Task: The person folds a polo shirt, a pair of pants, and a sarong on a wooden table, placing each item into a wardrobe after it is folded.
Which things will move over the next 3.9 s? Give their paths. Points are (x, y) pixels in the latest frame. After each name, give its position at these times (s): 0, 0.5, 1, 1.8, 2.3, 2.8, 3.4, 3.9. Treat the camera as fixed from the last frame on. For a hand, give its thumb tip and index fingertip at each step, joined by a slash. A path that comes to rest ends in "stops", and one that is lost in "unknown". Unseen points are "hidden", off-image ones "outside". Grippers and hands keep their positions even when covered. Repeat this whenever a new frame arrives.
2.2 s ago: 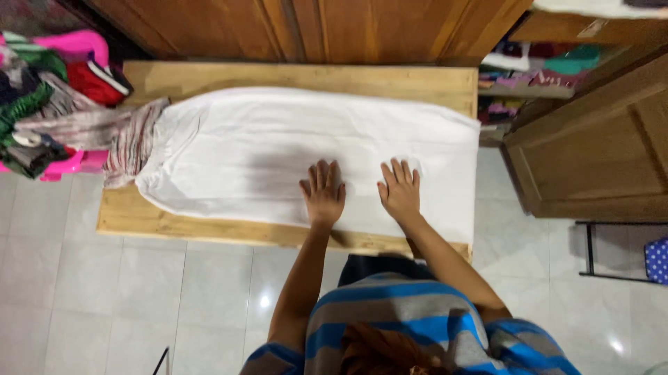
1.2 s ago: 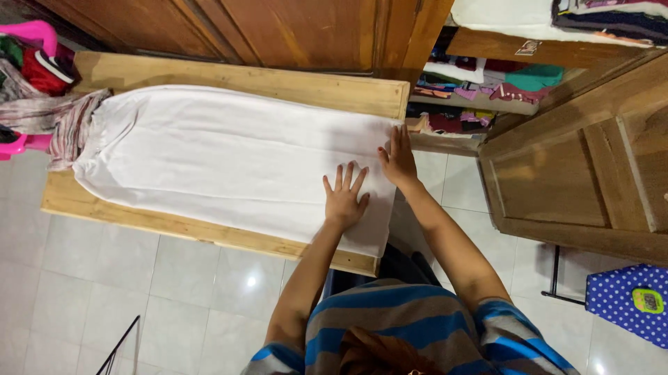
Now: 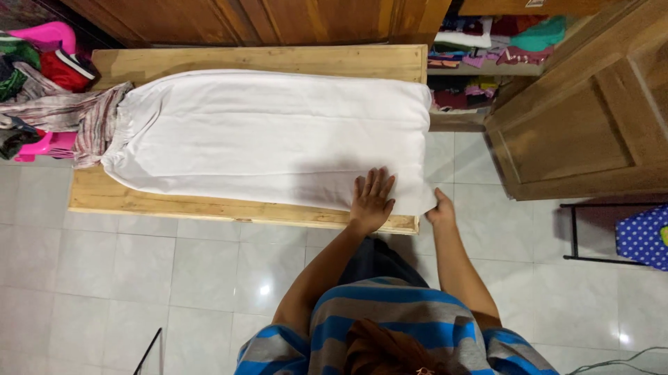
white lace-trimmed garment: (271, 141) (278, 149) (268, 157) (254, 159) (246, 152) (234, 153) (240, 155) (234, 156)
left hand: (394, 200)/(392, 175) (331, 181)/(339, 166) (319, 179)/(315, 172) (324, 170)/(322, 160) (288, 178)/(271, 161) (346, 205)/(354, 187) (380, 218)/(379, 211) (344, 203)/(343, 185)
right hand: (438, 188)/(426, 186) (386, 178)/(376, 158) (357, 192)/(353, 188) (356, 120)/(353, 105) (299, 144)/(299, 122) (362, 147)/(367, 138) (377, 152)/(381, 150) (351, 144)/(356, 122)

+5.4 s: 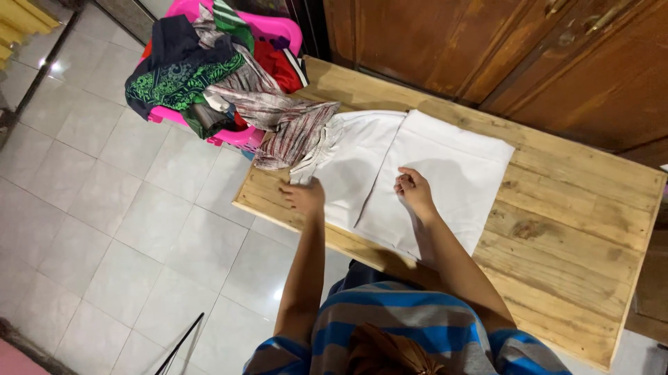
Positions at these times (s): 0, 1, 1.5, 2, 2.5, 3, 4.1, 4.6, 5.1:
white lace-trimmed garment: (402, 179) (453, 195) (444, 200) (445, 189) (445, 192) (439, 204) (444, 202) (446, 220) (442, 215)
left hand: (313, 176)/(281, 176) (401, 195)/(399, 189) (412, 200)/(412, 181) (425, 205)/(426, 179) (424, 233)/(423, 206) (426, 201)/(421, 181) (421, 149)/(428, 138) (410, 217)/(411, 200) (414, 188)/(397, 172)
right hand: (402, 177)/(398, 169) (420, 202)/(434, 179) (479, 182)/(506, 171) (433, 198)/(449, 177) (435, 237)/(444, 217) (449, 192)/(459, 178) (473, 165)/(486, 146) (466, 229)/(481, 211) (497, 199)/(493, 176)

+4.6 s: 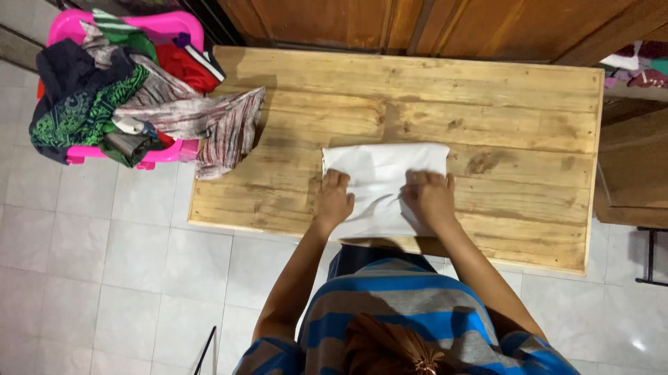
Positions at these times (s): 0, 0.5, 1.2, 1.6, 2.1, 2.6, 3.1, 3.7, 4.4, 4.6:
white lace-trimmed garment: (384, 190) (383, 185) (387, 188) (391, 193) (388, 199) (389, 202) (385, 206) (387, 175) (394, 179) (393, 183)
left hand: (351, 197)/(347, 179) (352, 166)/(333, 154) (349, 196)/(347, 178) (342, 204)/(335, 186) (384, 197)/(377, 171) (375, 189)/(372, 167) (354, 185)/(357, 167) (374, 209)/(374, 191) (382, 191)/(380, 164) (382, 192)/(380, 167)
right hand: (404, 193)/(414, 172) (427, 155)/(417, 133) (392, 212)/(393, 172) (419, 209)/(415, 179) (391, 196)/(396, 171) (403, 187)/(416, 164) (425, 186)/(436, 185) (445, 183)/(442, 175) (451, 168)/(456, 165) (449, 175)/(466, 154)

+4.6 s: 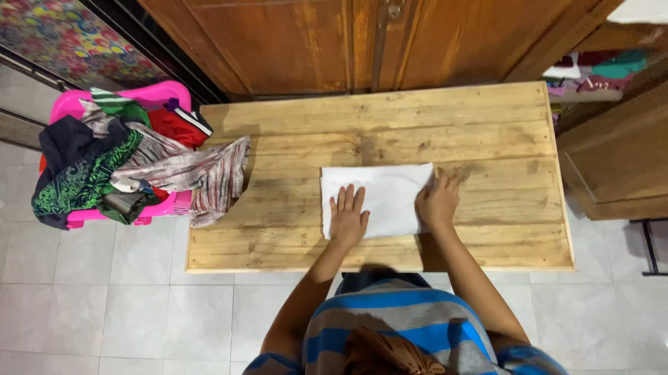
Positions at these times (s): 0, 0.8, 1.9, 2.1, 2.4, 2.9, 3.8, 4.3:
white lace-trimmed garment: (377, 201) (405, 206) outside outside outside outside outside outside
left hand: (368, 211)/(363, 188) (386, 213)/(377, 206) (609, 203)/(582, 184) (655, 152)/(645, 135) outside outside outside outside
right hand: (427, 187)/(439, 167) (424, 202)/(439, 202) outside outside outside outside outside outside

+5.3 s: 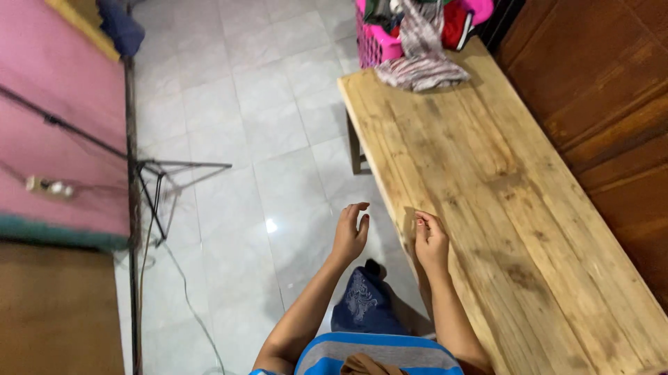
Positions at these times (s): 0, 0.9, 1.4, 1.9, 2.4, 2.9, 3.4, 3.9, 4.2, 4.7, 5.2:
gray and brown striped sarong: (380, 10) (380, 10) (358, 27) (365, 20) outside (460, 47) (486, 187) (477, 215) (479, 217) (485, 224) (484, 228)
left hand: (365, 215)/(366, 204) (361, 45)/(362, 38) (358, 21)/(351, 22) (358, 22)/(351, 19) outside (451, 22)/(458, 20) (473, 176)/(485, 176) (456, 219)/(481, 196) (475, 198)/(496, 195) (447, 172)/(463, 153) (449, 205)/(470, 193)
right hand: (419, 219)/(419, 212) (388, 43)/(388, 39) (362, 24)/(367, 8) (377, 4)/outside outside (493, 34)/(499, 30) (497, 224)/(509, 227) (464, 222)/(502, 222) (508, 256)/(518, 246) (479, 251)/(501, 253) (444, 245)/(467, 254)

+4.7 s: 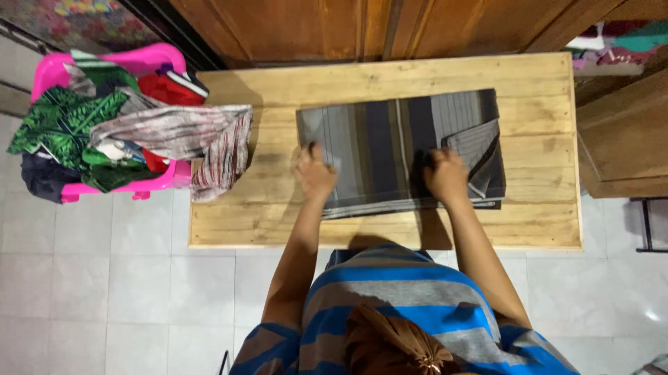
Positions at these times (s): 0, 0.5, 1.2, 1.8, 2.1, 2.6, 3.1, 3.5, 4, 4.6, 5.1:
gray and brown striped sarong: (399, 153) (401, 154) (393, 155) (432, 159) (511, 153) (554, 145) (560, 155) (572, 157) (565, 156) (474, 175) (441, 176)
left hand: (330, 167)/(314, 143) (368, 179)/(361, 153) (395, 205)/(390, 192) (440, 198)/(436, 167) (520, 191)/(517, 161) (565, 222)/(565, 192) (594, 254)/(595, 213) (563, 209)/(562, 192) (525, 182)/(520, 167) (347, 185)/(347, 171) (335, 175)/(333, 172)
right hand: (426, 171)/(433, 151) (408, 199)/(421, 179) (418, 152)/(426, 122) (478, 169)/(488, 150) (566, 154)/(567, 140) (606, 222)/(623, 208) (611, 221)/(614, 222) (578, 207)/(600, 188) (549, 197)/(547, 171) (358, 222)/(353, 205) (364, 198)/(367, 189)

